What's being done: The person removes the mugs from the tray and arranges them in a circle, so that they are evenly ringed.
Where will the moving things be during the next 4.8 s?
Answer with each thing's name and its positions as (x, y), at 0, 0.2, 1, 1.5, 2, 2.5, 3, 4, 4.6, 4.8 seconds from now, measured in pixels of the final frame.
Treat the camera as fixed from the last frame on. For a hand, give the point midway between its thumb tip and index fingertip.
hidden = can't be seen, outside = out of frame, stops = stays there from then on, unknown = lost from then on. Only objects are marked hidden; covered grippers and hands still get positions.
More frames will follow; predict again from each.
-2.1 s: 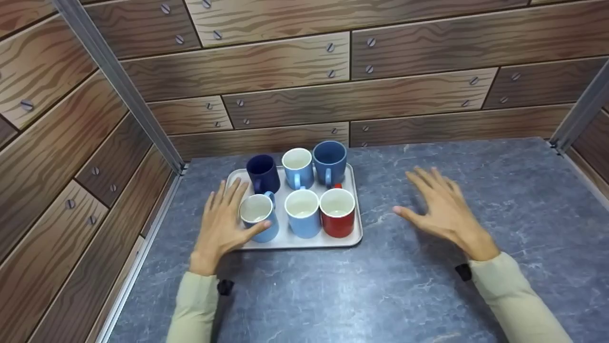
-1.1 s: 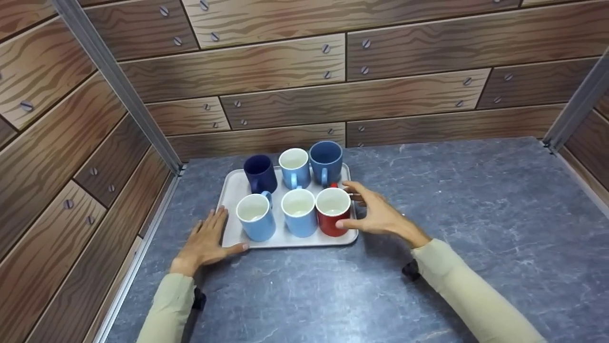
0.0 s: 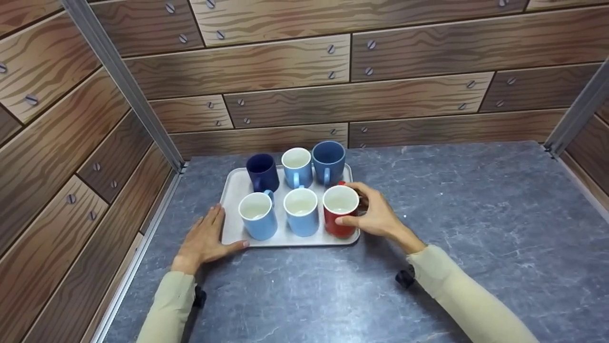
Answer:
red mug with white inside: (341, 210) (351, 202) (411, 173) (438, 169) (447, 175) (445, 181) stops
right hand: (346, 207) (356, 200) (416, 170) (444, 166) (452, 171) (452, 176) (452, 178) (410, 169) (355, 186) (338, 192)

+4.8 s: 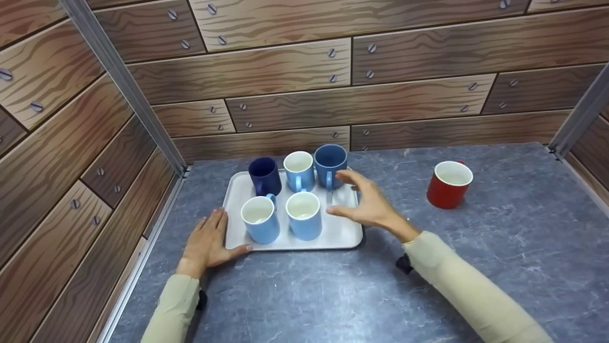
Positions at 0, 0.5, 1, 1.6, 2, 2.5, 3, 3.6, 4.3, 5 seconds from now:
light blue mug with white inside: (304, 215) (304, 215) (304, 215) (311, 215) (331, 211) (372, 209) (416, 211) (460, 215) (485, 206) (488, 201)
right hand: (340, 195) (314, 212) (308, 215) (315, 213) (335, 209) (375, 206) (418, 208) (463, 211) (490, 202) (491, 196)

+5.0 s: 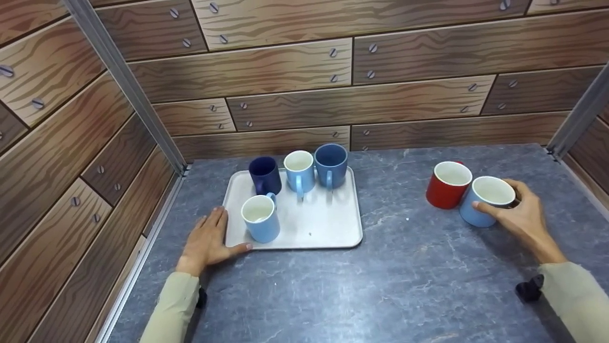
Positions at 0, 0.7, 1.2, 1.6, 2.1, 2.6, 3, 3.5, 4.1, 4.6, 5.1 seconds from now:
light blue mug with white inside: (261, 219) (261, 219) (261, 219) (261, 219) (261, 219) (261, 219) (260, 218) (260, 218) (263, 214) (295, 209) (344, 201)
right hand: (490, 196) (488, 195) (469, 181) (400, 177) (331, 186) (289, 206) (272, 216) (269, 218) (272, 213) (303, 209) (351, 203)

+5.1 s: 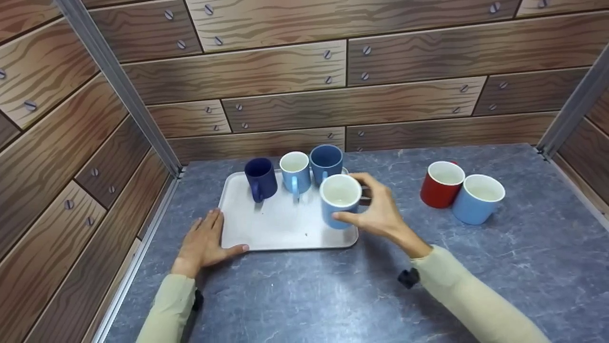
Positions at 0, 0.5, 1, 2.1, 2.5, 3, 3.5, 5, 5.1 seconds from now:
light blue mug with white inside: (340, 201) (381, 200) (410, 207) (474, 228) stops
right hand: (347, 202) (388, 200) (415, 205) (480, 228) (486, 228) (485, 226) (485, 226) (474, 199) (464, 197)

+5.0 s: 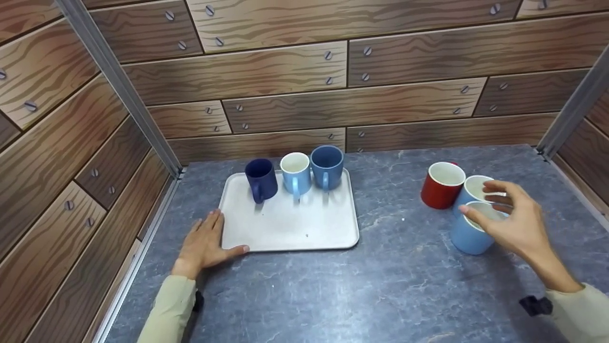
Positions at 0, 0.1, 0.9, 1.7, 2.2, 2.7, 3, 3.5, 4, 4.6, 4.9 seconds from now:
steel blue mug: (326, 167) (326, 167) (326, 167) (326, 167) (327, 166) (326, 167) (326, 169) (326, 170) (333, 174) (372, 174) (387, 179)
right hand: (475, 200) (465, 198) (359, 189) (330, 190) (331, 187) (332, 187) (337, 186) (341, 184) (354, 185) (392, 191) (404, 197)

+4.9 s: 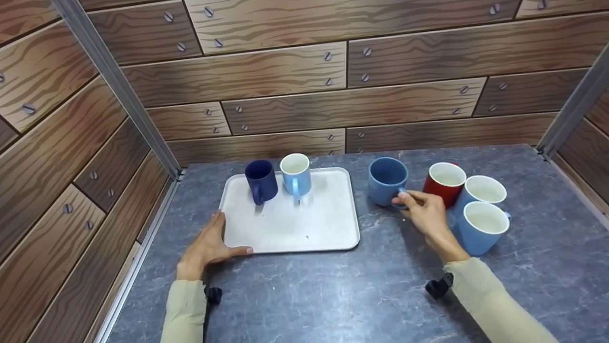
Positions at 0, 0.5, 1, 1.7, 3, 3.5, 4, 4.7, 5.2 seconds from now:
steel blue mug: (387, 180) (402, 186) (410, 187) (414, 190) stops
right hand: (404, 197) (417, 202) (425, 205) (430, 208) (435, 199) (367, 188) (310, 191) (301, 192) (302, 194)

